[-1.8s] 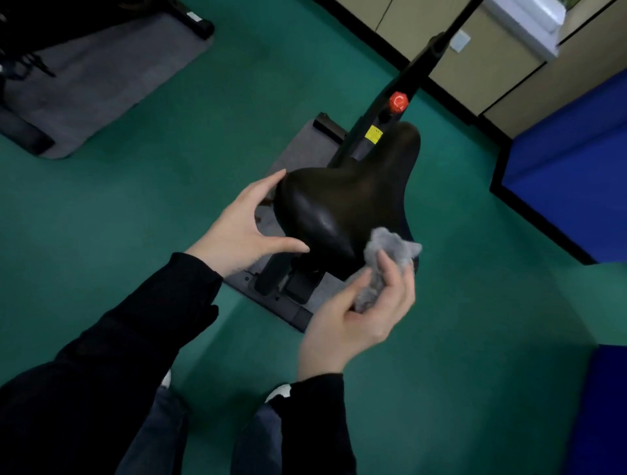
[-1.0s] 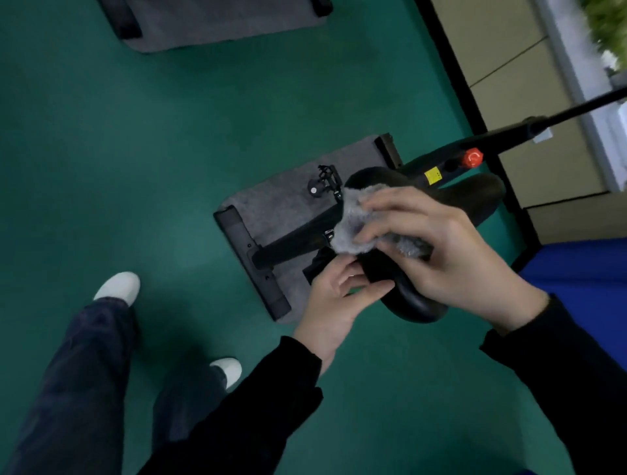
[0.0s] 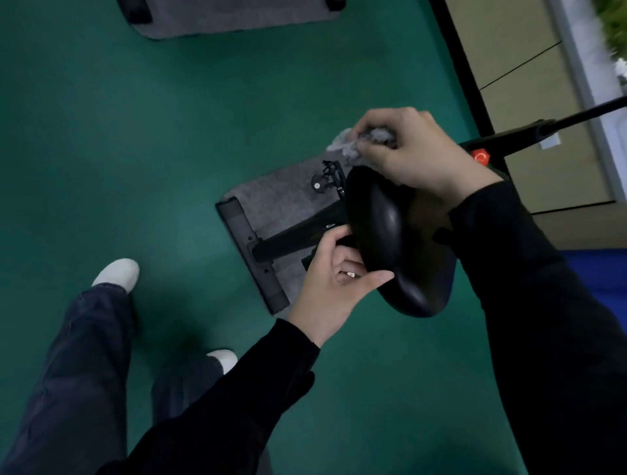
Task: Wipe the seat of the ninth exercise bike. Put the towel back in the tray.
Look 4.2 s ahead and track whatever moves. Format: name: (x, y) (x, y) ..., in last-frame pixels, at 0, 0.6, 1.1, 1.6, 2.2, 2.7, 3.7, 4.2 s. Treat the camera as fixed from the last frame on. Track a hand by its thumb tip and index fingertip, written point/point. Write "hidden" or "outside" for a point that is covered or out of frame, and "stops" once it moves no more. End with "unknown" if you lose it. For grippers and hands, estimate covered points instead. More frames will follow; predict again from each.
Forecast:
small grey towel: (358, 144) (432, 194) (566, 372) outside outside outside outside outside
left hand: (387, 274)/(363, 229) (377, 272)/(354, 233) (431, 278)/(439, 223) outside/(619, 391) outside outside outside outside
right hand: (363, 143)/(349, 141) (434, 213)/(430, 202) (560, 366)/(572, 354) outside outside outside outside outside

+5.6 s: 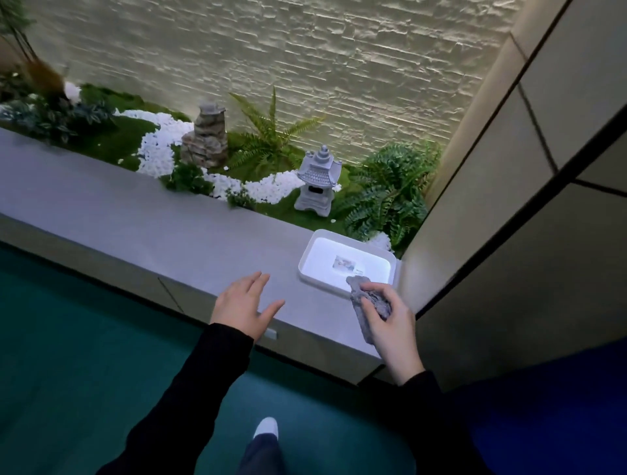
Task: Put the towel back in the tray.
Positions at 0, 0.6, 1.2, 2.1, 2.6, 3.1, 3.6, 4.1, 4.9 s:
small grey towel: (368, 305) (361, 225) (367, 186) (365, 172) (361, 169) (359, 171) (360, 171) (350, 171) (354, 172)
left hand: (280, 294)/(265, 266) (310, 225)/(303, 209) (368, 185)/(372, 190) (360, 166)/(364, 160) (360, 151)/(366, 149) (359, 156)/(367, 158) stops
right hand: (363, 298)/(360, 290) (359, 224)/(362, 210) (371, 177)/(368, 169) (387, 166)/(376, 168) (367, 184)/(377, 176) (378, 160)/(380, 160) (376, 166)/(378, 166) (360, 173)/(365, 176) (374, 169)/(377, 171)

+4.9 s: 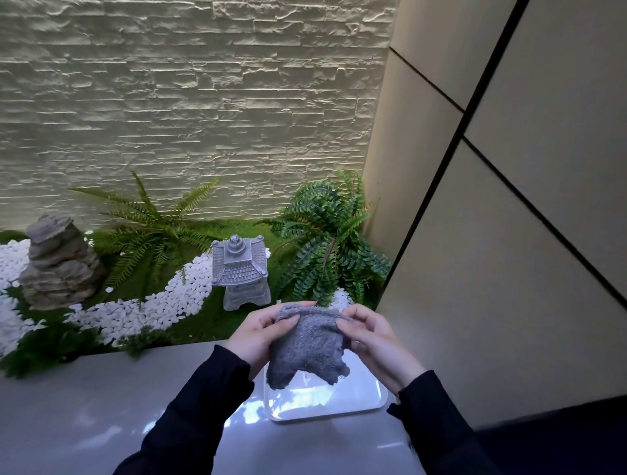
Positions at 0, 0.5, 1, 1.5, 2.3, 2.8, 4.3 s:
small grey towel: (309, 345) (317, 348) (317, 346) (325, 350) (341, 351) (337, 334) (325, 370)
left hand: (301, 320)/(315, 307) (325, 323)/(330, 322) (306, 323)/(311, 324) (315, 330)/(331, 317) (318, 344)/(326, 322) (305, 298)/(310, 310) (309, 360)/(303, 352)
right hand: (334, 322)/(340, 324) (327, 326)/(333, 327) (340, 334)/(350, 340) (338, 322)/(344, 324) (343, 307)/(347, 317) (369, 291)/(366, 299) (340, 354)/(339, 343)

